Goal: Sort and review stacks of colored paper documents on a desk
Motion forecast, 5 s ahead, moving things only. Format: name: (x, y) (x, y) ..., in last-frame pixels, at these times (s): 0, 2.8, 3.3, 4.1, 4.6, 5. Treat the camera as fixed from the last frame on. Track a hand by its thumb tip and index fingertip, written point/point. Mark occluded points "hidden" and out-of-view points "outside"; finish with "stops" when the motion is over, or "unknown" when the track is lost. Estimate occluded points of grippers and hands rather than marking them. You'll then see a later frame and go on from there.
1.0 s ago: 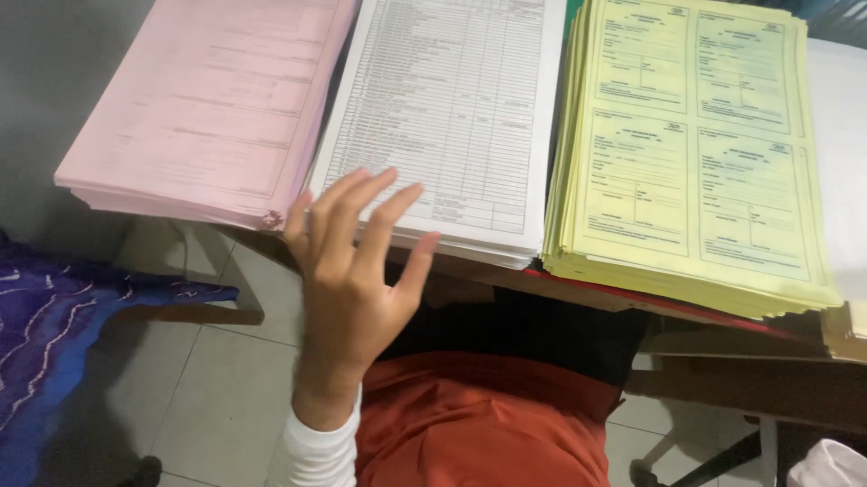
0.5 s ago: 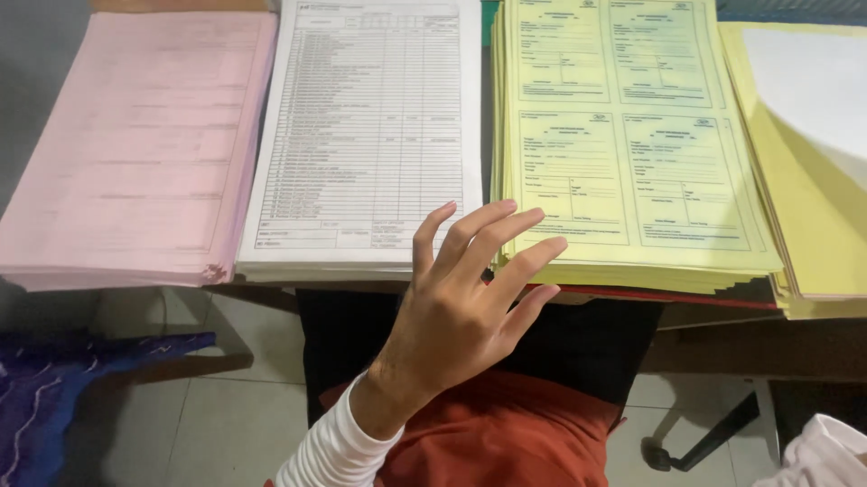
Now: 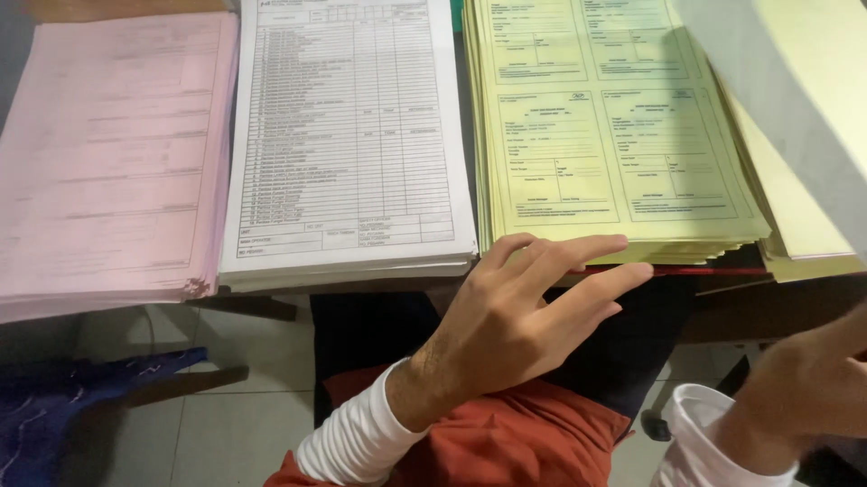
white printed form sheet: (793, 101) (330, 134) stops
yellow form sheet with table: (806, 189) (806, 189) (671, 162) (575, 143) (568, 92) (652, 109)
left hand: (618, 292)/(640, 271) (260, 138)/(205, 186) (228, 221)/(196, 223) (432, 253)/(358, 197) (398, 227)/(435, 191) (560, 289)/(572, 232)

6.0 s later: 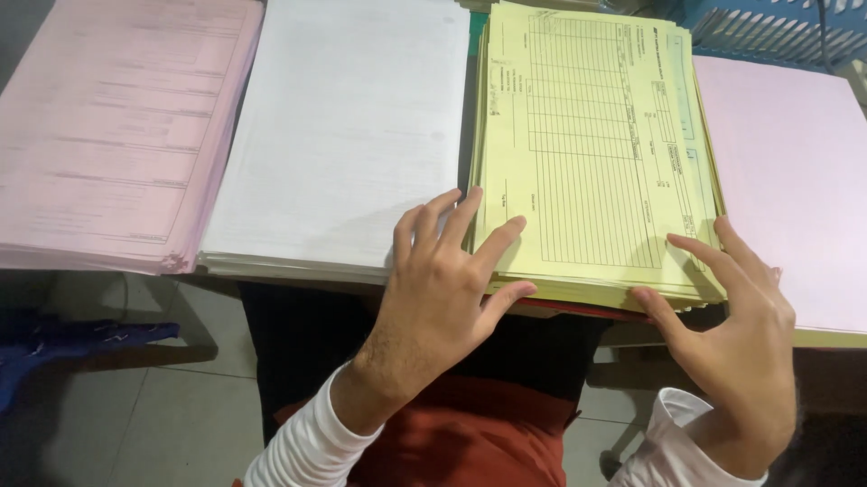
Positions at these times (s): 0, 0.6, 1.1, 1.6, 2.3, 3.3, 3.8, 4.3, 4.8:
pink form sheet with table: (793, 183) (793, 183) (788, 192) (596, 197) (154, 208) (210, 197) (185, 207) (193, 219) (128, 242)
left hand: (531, 288)/(515, 221) (509, 281)/(509, 246) (502, 288)/(501, 240) (415, 269)/(394, 210) (139, 291)/(130, 277) (31, 287)/outside (26, 271)/outside outside (31, 331)/(22, 303)
right hand: (635, 293)/(671, 239) (763, 311)/(791, 281) (839, 319)/(847, 257) unknown

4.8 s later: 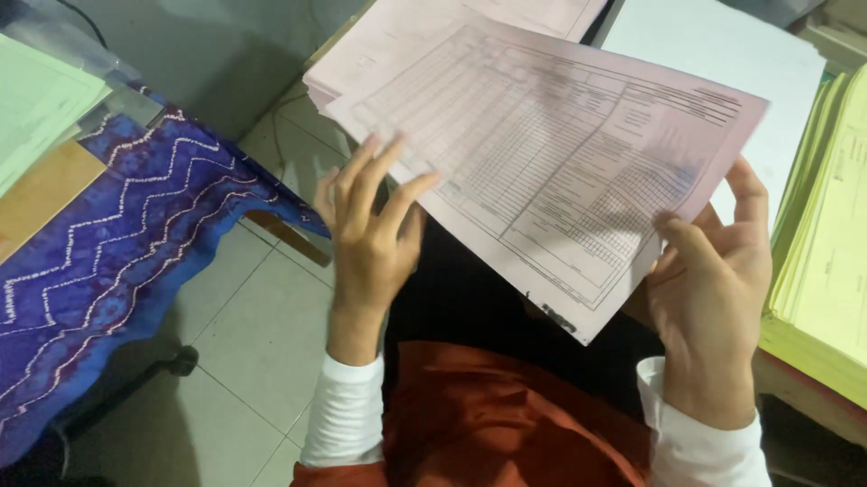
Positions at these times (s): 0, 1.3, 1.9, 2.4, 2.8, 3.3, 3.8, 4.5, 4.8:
pink form sheet with table: (555, 162) (468, 135) (479, 162) (446, 41) (445, 31) (441, 40) (452, 38) (439, 97) (410, 145)
left hand: (402, 198)/(437, 175) (363, 199)/(363, 217) (460, 225)/(462, 199) (263, 89)/(283, 43) (308, 64)/(318, 37) (317, 66)/(327, 48) (350, 86)/(334, 56) (353, 187)/(366, 207) (272, 212)/(251, 221)
right hand: (664, 223)/(722, 151) (628, 208)/(640, 158) (540, 215)/(542, 216) (462, 143)/(458, 135) (418, 143)/(431, 108) (424, 146)/(431, 119) (457, 192)/(462, 177) (564, 170)/(559, 98) (548, 148)/(571, 82)

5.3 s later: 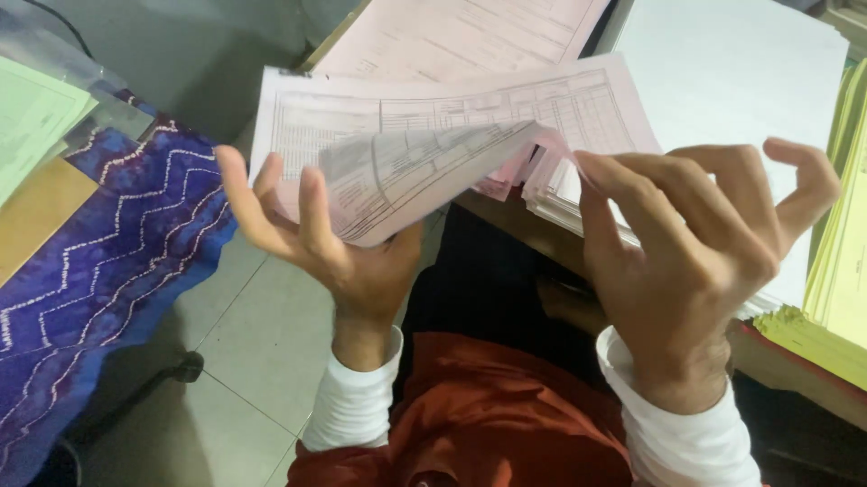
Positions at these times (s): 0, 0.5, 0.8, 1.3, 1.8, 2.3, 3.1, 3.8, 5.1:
pink form sheet with table: (447, 135) (481, 112) (448, 90) (438, 15) (446, 22) (453, 24) (458, 24) stops
left hand: (422, 173)/(315, 162) (337, 64)/(275, 7) (395, 146)/(403, 150) (287, 66)/(305, 34) (319, 68)/(312, 34) (312, 63)/(323, 39) (319, 66)/(335, 49) outside outside
right hand: (595, 135)/(582, 169) (575, 178)/(565, 182) (504, 169)/(489, 151) (419, 134)/(423, 102) (430, 140)/(435, 110) (435, 161)/(476, 106) (441, 156)/(486, 116) outside outside

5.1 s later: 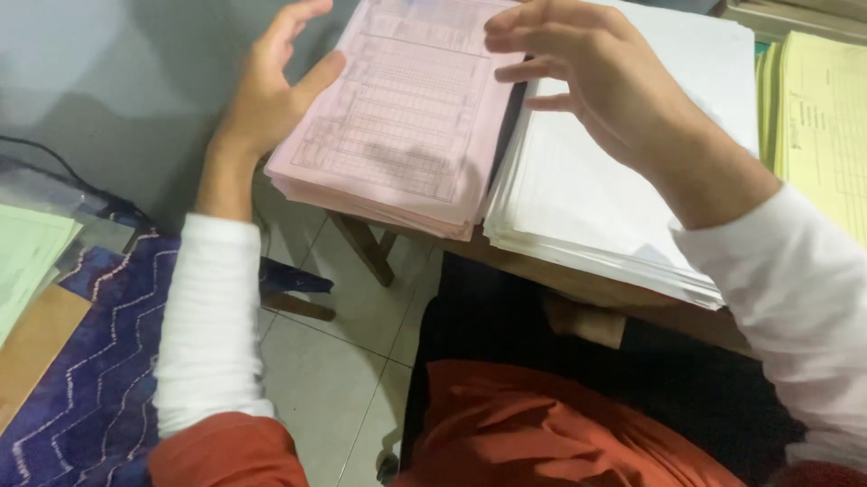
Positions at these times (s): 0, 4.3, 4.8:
white printed form sheet: hidden (709, 157) (696, 120)
right hand: (518, 41)/(491, 31) (645, 226)/(616, 209) (718, 191)/(708, 169)

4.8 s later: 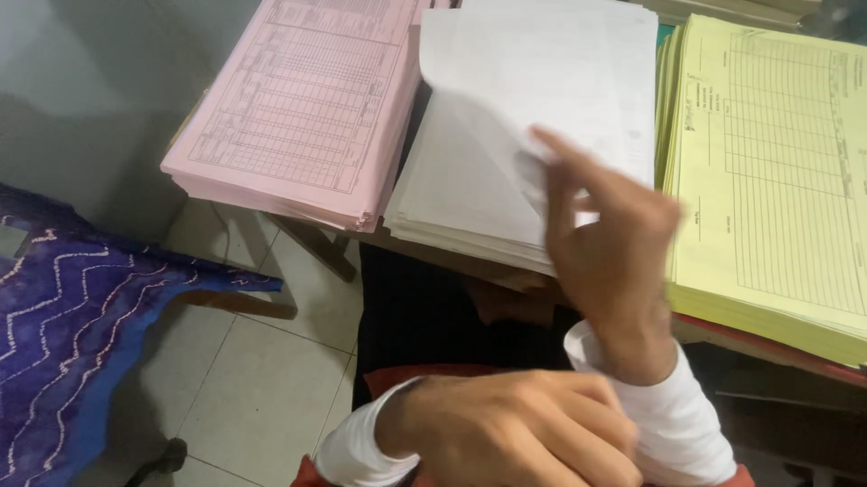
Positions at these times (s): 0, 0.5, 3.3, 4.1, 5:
white printed form sheet: (454, 183) (454, 183) (552, 122) hidden hidden
white printed form sheet: (522, 88) (621, 109) (777, 103) (555, 109) (540, 118)
left hand: outside (378, 345)/(425, 295) (556, 236)/(556, 250) (482, 273)/(463, 187) (442, 239)/(448, 209)
right hand: (549, 159)/(541, 138) (740, 207)/(842, 150) outside (584, 280)/(606, 228) (562, 277)/(585, 218)

